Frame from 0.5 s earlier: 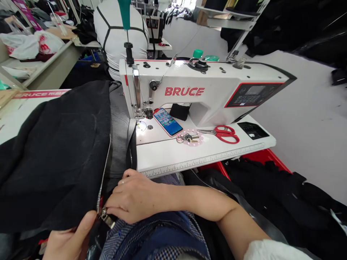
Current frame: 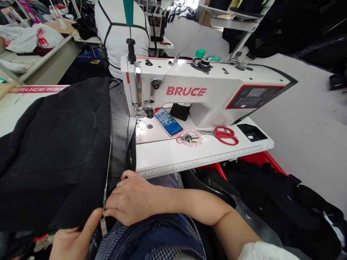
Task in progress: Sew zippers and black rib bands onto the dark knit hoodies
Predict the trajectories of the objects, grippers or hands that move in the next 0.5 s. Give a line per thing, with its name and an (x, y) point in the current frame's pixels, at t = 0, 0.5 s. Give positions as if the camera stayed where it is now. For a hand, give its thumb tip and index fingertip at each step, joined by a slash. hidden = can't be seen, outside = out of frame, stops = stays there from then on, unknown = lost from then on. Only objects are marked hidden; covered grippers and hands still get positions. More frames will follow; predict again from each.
right hand: (103, 216)/(114, 210) (114, 215)/(105, 210)

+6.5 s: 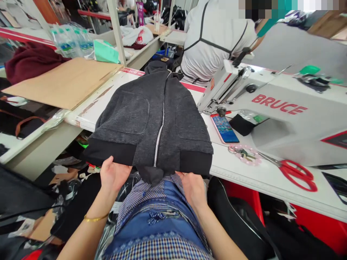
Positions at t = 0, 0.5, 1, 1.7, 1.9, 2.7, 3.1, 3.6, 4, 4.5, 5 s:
dark knit zip hoodie with black rib band: (155, 126) (155, 126) (154, 128) (157, 122) (157, 122) (158, 124) (157, 123) (156, 141) (158, 143) (158, 133) (162, 130)
left hand: (114, 155)/(121, 148) (110, 155)/(118, 146) (111, 155)/(118, 144) (105, 149)/(116, 141) (113, 143)/(121, 136) (124, 149)/(130, 143) (113, 170)/(123, 161) (163, 140)/(159, 127) (160, 107)/(158, 100) (163, 115)/(160, 110) (156, 89)/(154, 93)
right hand: (189, 171)/(184, 163) (204, 164)/(196, 155) (204, 162)/(193, 154) (208, 160)/(199, 150) (205, 159)/(198, 150) (198, 163)/(193, 156) (205, 195)/(193, 186) (161, 123)/(163, 121) (164, 134)/(167, 138) (165, 94)/(164, 95) (171, 61)/(167, 64)

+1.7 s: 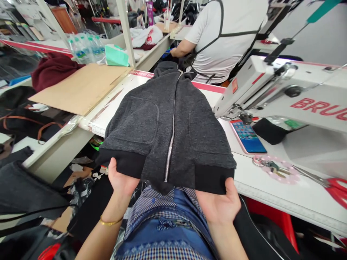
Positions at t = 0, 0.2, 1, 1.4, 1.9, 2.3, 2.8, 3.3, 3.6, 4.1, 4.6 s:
dark knit zip hoodie with black rib band: (168, 130) (168, 129) (169, 132) (168, 130) (167, 150) (169, 153) (168, 140) (174, 139) (173, 139) (172, 139) (169, 148)
left hand: (114, 158)/(126, 149) (122, 151)/(130, 144) (133, 157)/(140, 150) (122, 182)/(132, 173) (175, 150)/(171, 134) (171, 112)/(169, 104) (175, 121)/(171, 114) (167, 94)/(165, 98) (187, 54)/(184, 74) (188, 63)/(179, 77) (178, 78)/(175, 86)
right hand: (229, 177)/(217, 162) (226, 175)/(215, 162) (216, 178)/(210, 169) (230, 228)/(214, 213) (173, 130)/(174, 127) (177, 145)/(179, 148) (176, 97)/(175, 98) (185, 62)/(180, 65) (182, 67)/(179, 68) (185, 65)/(182, 70) (174, 88)/(171, 89)

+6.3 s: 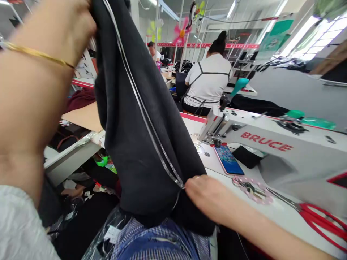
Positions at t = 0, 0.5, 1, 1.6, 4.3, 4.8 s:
dark knit zip hoodie with black rib band: (146, 134) (165, 154) (168, 170) (168, 163) hidden hidden
right hand: (197, 196)/(195, 199) outside (222, 170)/(222, 175) (208, 161)/(207, 162) unknown

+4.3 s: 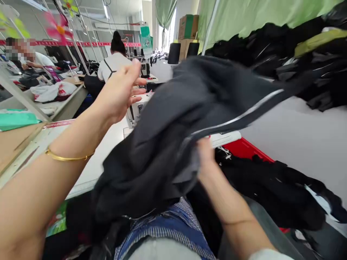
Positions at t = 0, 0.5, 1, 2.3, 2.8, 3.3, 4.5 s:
black zippered garment with grey lining: (266, 227) (266, 227) (210, 201) hidden hidden hidden hidden
left hand: (137, 62)/(141, 71) (143, 135)/(143, 135) (148, 177)/(152, 175) (135, 138)/(138, 136) stops

